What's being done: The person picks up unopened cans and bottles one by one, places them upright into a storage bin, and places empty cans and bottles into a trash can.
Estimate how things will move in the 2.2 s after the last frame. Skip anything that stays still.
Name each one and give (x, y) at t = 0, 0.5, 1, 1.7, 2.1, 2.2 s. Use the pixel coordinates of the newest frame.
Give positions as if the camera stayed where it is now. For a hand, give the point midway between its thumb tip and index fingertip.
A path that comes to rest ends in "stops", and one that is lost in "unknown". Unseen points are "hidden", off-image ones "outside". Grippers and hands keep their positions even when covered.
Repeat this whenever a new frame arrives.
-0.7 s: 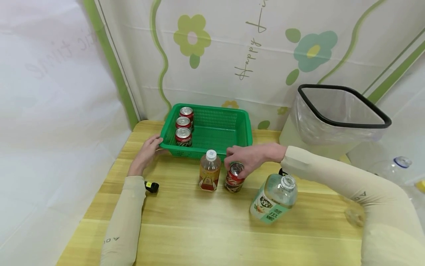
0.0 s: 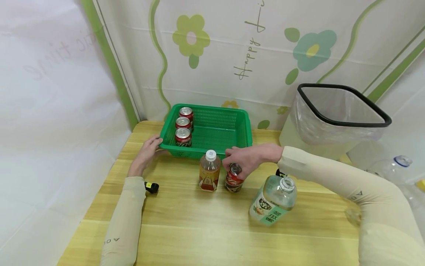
red cola can: (234, 178) (234, 178) (234, 174) (235, 163) (234, 153) (232, 149)
right hand: (235, 177) (235, 177) (235, 170) (234, 158) (233, 145) (232, 140)

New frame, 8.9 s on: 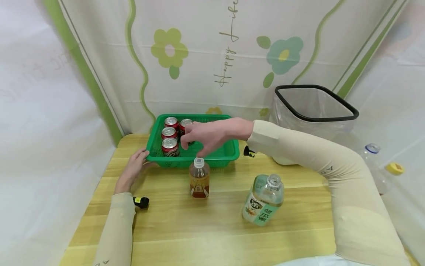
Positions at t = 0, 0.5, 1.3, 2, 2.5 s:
small bottle with amber label: (199, 179) (199, 179) (199, 180) (197, 174) (201, 158)
right hand: (192, 155) (193, 167) (197, 173) (197, 163) (205, 144)

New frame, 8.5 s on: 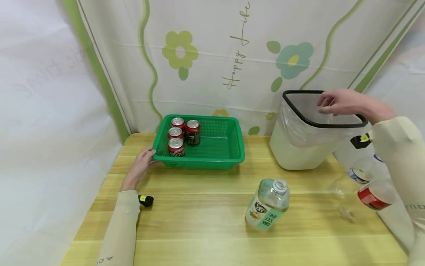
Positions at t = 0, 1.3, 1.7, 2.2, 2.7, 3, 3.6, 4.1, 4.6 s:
large bottle with mint-green label: (268, 205) (268, 205) (268, 205) (268, 205) (268, 205) (267, 205) (267, 205) (264, 197) (267, 181)
right hand: (320, 108) (290, 146) (279, 158) (271, 177) (270, 189) (273, 193) (277, 194) (280, 183) (287, 165)

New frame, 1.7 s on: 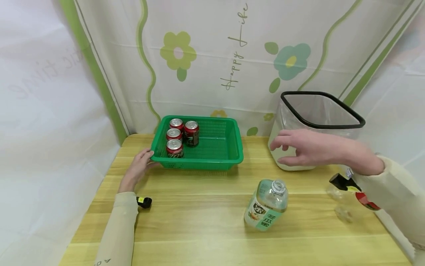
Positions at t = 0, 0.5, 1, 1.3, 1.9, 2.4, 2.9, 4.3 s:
large bottle with mint-green label: (266, 205) (266, 205) (266, 205) (266, 206) (265, 206) (263, 197) (266, 181) (295, 121)
right hand: (278, 159) (269, 178) (269, 190) (272, 194) (276, 194) (278, 184) (285, 166) (330, 96)

